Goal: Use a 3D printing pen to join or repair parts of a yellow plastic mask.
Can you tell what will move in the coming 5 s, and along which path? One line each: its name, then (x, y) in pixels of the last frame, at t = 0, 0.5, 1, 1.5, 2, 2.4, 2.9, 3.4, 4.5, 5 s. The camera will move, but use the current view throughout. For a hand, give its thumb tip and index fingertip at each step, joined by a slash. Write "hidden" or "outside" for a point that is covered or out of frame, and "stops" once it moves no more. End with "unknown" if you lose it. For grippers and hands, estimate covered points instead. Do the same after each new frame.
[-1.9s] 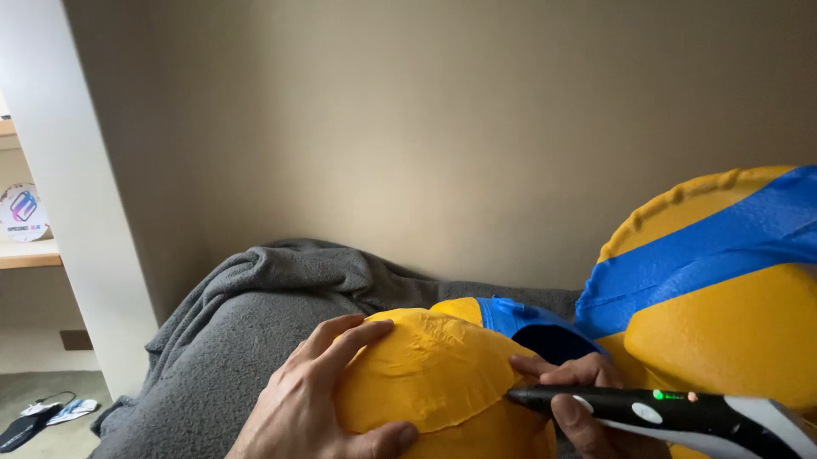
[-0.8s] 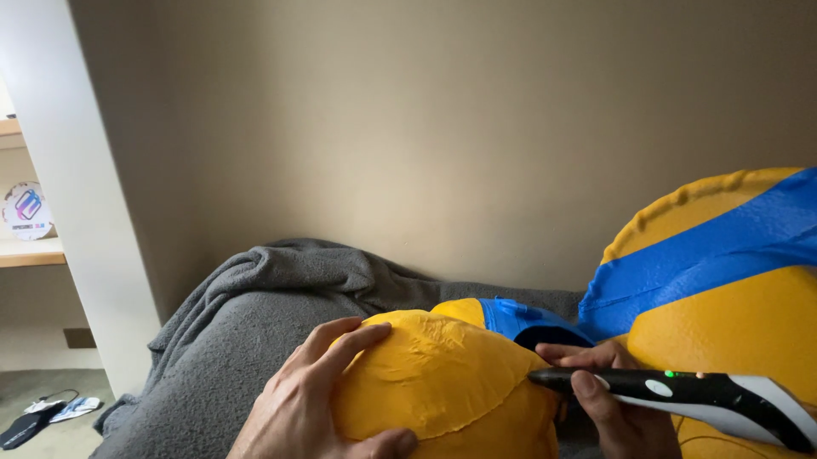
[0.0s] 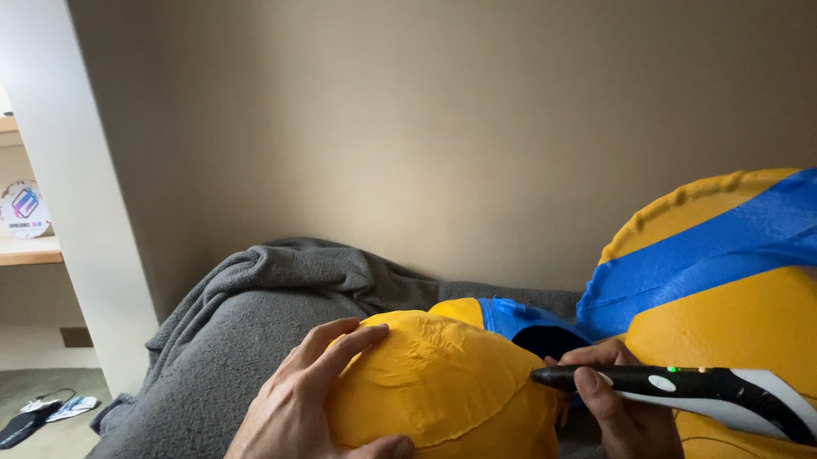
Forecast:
yellow plastic head mask: (438, 398) (436, 396) (432, 417) (446, 431) (456, 441) (473, 444) (468, 441) (455, 428) (462, 429) (464, 430)
black and white 3D printing pen: (680, 389) (670, 394) (629, 364) (621, 324) (615, 320) (653, 343) (654, 354) (632, 333) (643, 342) (645, 346)
left hand: (403, 441)/(375, 334) (398, 425)/(373, 326) (408, 395)/(386, 309) (437, 361)/(407, 303) (442, 360)/(406, 303) (473, 362)/(422, 301) (477, 367)/(425, 296) (469, 347)/(419, 287) (480, 353)/(424, 288) (483, 355)/(426, 289)
right hand: (584, 369)/(578, 364) (565, 373)/(561, 366) (546, 353)/(539, 356) (555, 321)/(551, 333) (558, 319)/(554, 336) (580, 334)/(574, 342) (575, 337)/(571, 348) (558, 321)/(552, 330) (565, 327)/(557, 336) (565, 332)/(555, 337)

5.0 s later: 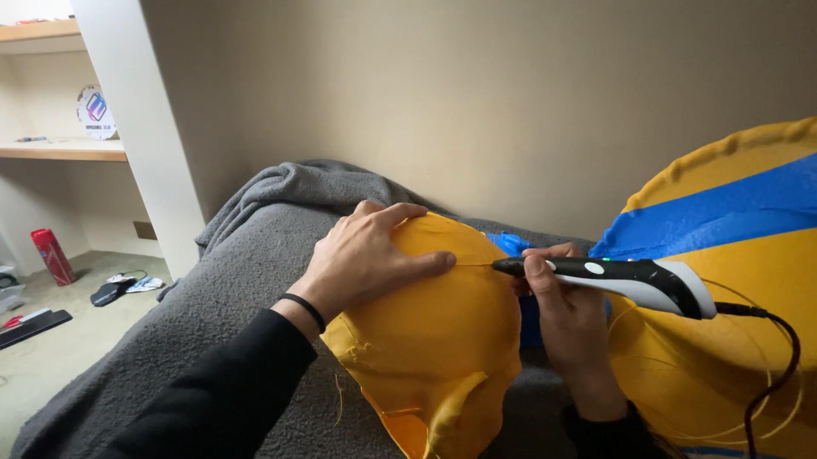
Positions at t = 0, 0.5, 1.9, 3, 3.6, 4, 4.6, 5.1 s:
yellow plastic head mask: (429, 328) (430, 328) (432, 328) (433, 327) (435, 326) (439, 328) (436, 334) (444, 339)
black and white 3D printing pen: (608, 277) (606, 280) (611, 282) (611, 280) (607, 279) (611, 274) (630, 265) (638, 268)
left hand: (449, 264)/(415, 212) (451, 264)/(417, 213) (453, 259)/(417, 211) (454, 257)/(417, 208) (459, 258)/(420, 210) (469, 262)/(427, 209) (442, 295)/(415, 224) (453, 311)/(417, 227)
right hand: (535, 259)/(529, 265) (531, 263)/(525, 264) (543, 259)/(538, 262) (540, 257)/(535, 262) (531, 257)/(530, 259) (531, 257)/(530, 261) (549, 254)/(546, 260) (555, 256)/(552, 265)

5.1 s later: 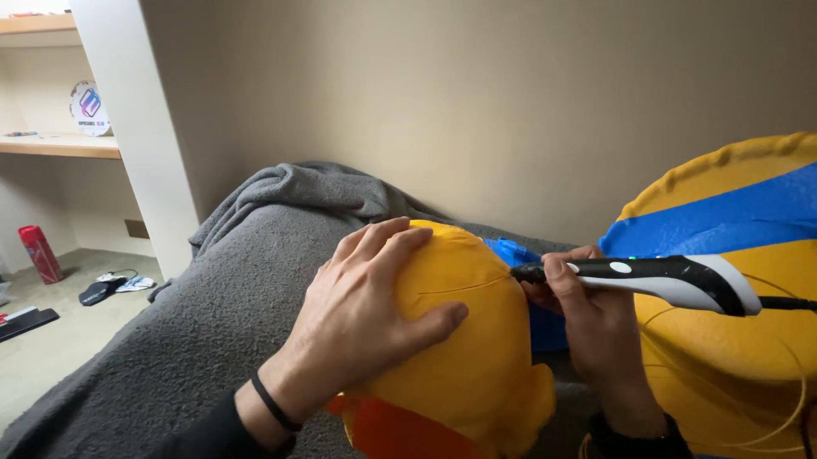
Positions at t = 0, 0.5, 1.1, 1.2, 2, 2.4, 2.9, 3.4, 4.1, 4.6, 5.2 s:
yellow plastic head mask: (444, 342) (445, 346) (435, 342) (434, 342) (431, 341) (428, 342) (426, 342) (427, 337) (430, 333) (433, 327) (439, 325)
black and white 3D printing pen: (636, 275) (645, 275) (649, 273) (647, 271) (651, 266) (651, 262) (646, 256) (648, 254) (643, 248) (643, 236) (638, 220)
left hand: (455, 314)/(419, 230) (465, 323)/(428, 237) (475, 321)/(432, 237) (474, 319)/(433, 236) (478, 323)/(436, 235) (474, 334)/(433, 241) (471, 337)/(430, 243) (476, 322)/(433, 234) (486, 308)/(442, 232) (499, 293)/(437, 224) (483, 306)/(433, 221)
right hand: (554, 262)/(551, 270) (561, 261)/(553, 273) (559, 261)/(553, 271) (557, 263)/(550, 270) (565, 259)/(556, 268) (568, 257)/(558, 266) (563, 252)/(556, 264) (566, 249)/(557, 261) (555, 246)/(551, 265) (553, 240)/(550, 257) (554, 234)/(550, 254)

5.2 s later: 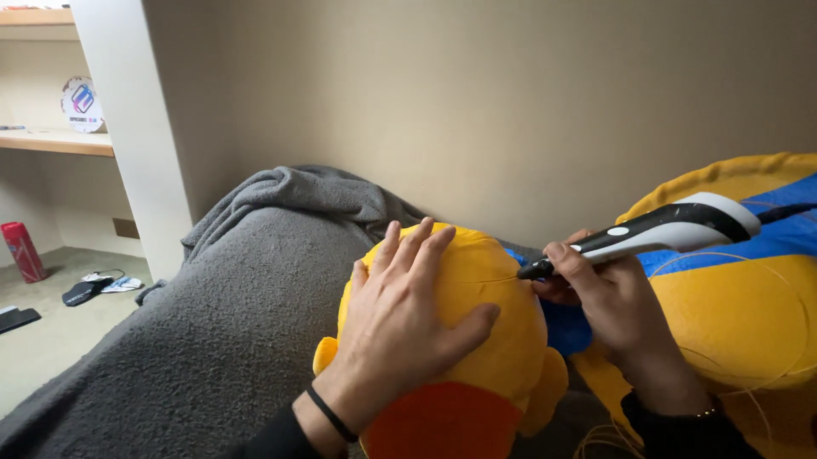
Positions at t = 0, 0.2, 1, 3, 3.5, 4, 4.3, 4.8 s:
yellow plastic head mask: (443, 334) (442, 334) (442, 337) hidden (411, 297) (429, 302) (421, 294) (417, 284)
black and white 3D printing pen: (640, 235) (636, 229) (630, 216) (641, 240) (591, 221) (579, 232) (587, 245) (583, 257)
right hand: (557, 246)/(552, 265) (553, 245)/(549, 263) (544, 238)/(545, 262) (562, 219)/(537, 209) (515, 231)/(502, 250) (499, 247)/(503, 268) (509, 248)/(508, 268) (499, 250)/(503, 258)

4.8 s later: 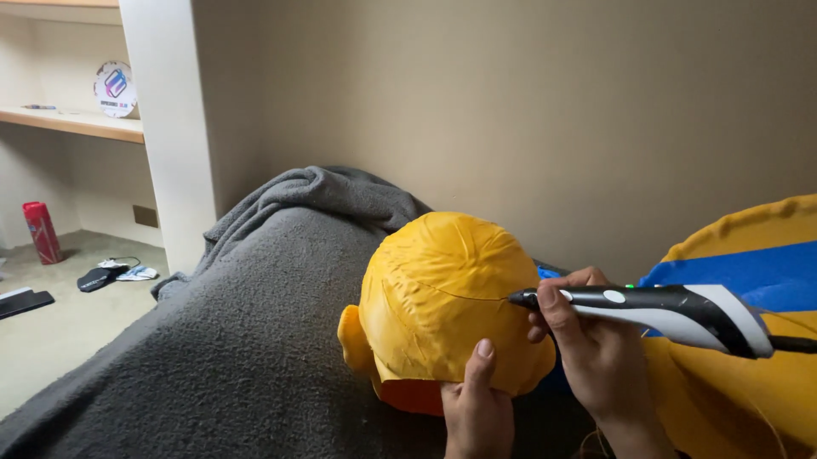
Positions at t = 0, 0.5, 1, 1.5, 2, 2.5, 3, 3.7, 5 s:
black and white 3D printing pen: (638, 307) (628, 301) (630, 302) (625, 302) (616, 299) (603, 294) (615, 287) (634, 286) (630, 276)
left hand: (486, 347)/(489, 310) (492, 342)/(494, 304) (497, 338)/(493, 300) (504, 338)/(501, 305) (510, 335)/(513, 311) (512, 332)/(518, 310) (509, 332)/(503, 301) (503, 328)/(502, 298) (497, 329)/(507, 299)
right hand: (546, 290)/(547, 296) (540, 290)/(540, 295) (540, 290)/(539, 294) (527, 287)/(532, 292) (515, 289)/(525, 290) (504, 286)/(518, 287) (521, 280)/(529, 286) (543, 277)/(546, 284) (544, 270)/(550, 284)

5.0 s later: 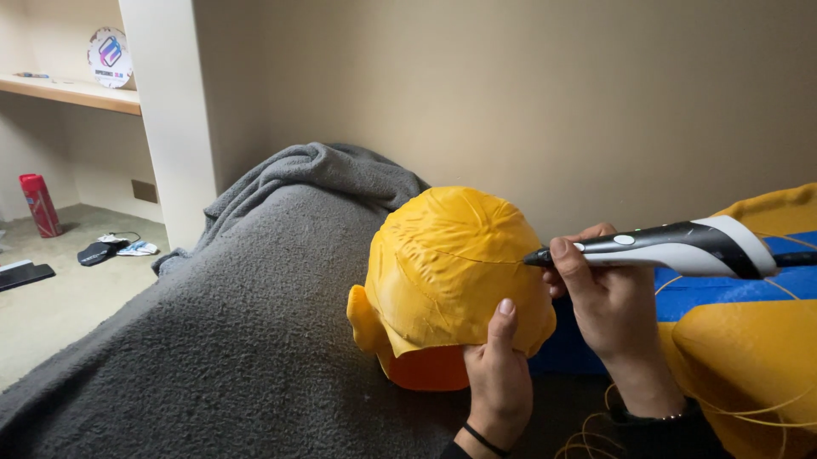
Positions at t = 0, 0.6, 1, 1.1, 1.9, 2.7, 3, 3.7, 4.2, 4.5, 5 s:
black and white 3D printing pen: (648, 247) (652, 246) (652, 244) (652, 244) (649, 239) (638, 247) (639, 247) (653, 244) (652, 225) (648, 217) (649, 217)
left hand: (507, 303)/(516, 274) (503, 304)/(499, 268) (503, 304)/(499, 266) (502, 304)/(500, 267) (499, 306)/(497, 269) (498, 303)/(497, 268) (501, 304)/(508, 270) (500, 305)/(502, 267) (501, 308)/(496, 271) stops
right hand: (558, 242)/(563, 258) (566, 239)/(567, 255) (569, 237)/(569, 253) (569, 236)/(570, 253) (570, 233)/(569, 251) (547, 244)/(553, 259) (548, 244)/(552, 260) (566, 238)/(566, 257) (574, 228)/(571, 251) stops

